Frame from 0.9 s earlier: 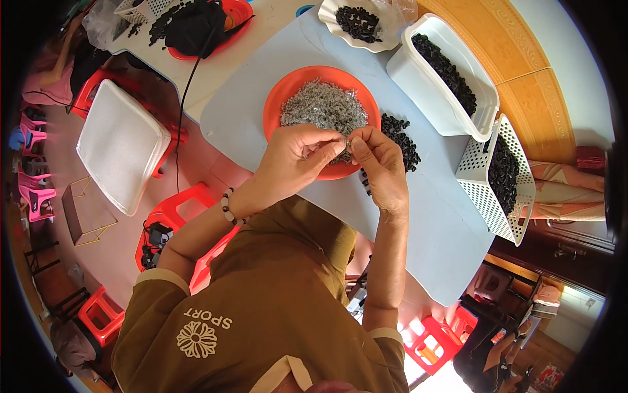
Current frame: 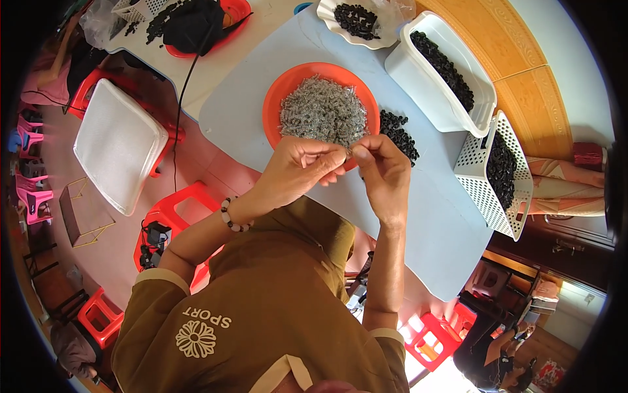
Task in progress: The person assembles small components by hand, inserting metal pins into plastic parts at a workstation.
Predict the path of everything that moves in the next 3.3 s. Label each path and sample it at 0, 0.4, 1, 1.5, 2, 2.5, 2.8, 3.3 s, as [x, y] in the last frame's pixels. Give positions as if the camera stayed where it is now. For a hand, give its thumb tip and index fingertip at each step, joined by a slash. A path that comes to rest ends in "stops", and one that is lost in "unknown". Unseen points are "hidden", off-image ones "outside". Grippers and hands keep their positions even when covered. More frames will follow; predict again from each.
small black plastic part: [350, 152] [355, 191] hidden hidden hidden hidden hidden hidden
small black plastic part: hidden hidden hidden hidden hidden [407, 188] [404, 194] [386, 227]
left hand: [341, 154]/[348, 158] [349, 186]/[359, 191] [357, 220]/[363, 228] [369, 244]/[371, 250] [368, 250]/[363, 262] [362, 244]/[357, 256] [363, 243]/[365, 252] [359, 234]/[367, 233]
right hand: [357, 150]/[355, 150] [362, 191]/[366, 190] [401, 196]/[402, 190] [404, 181]/[406, 179] [406, 186]/[406, 180] [412, 189]/[411, 188] [412, 192]/[409, 188] [390, 227]/[389, 222]

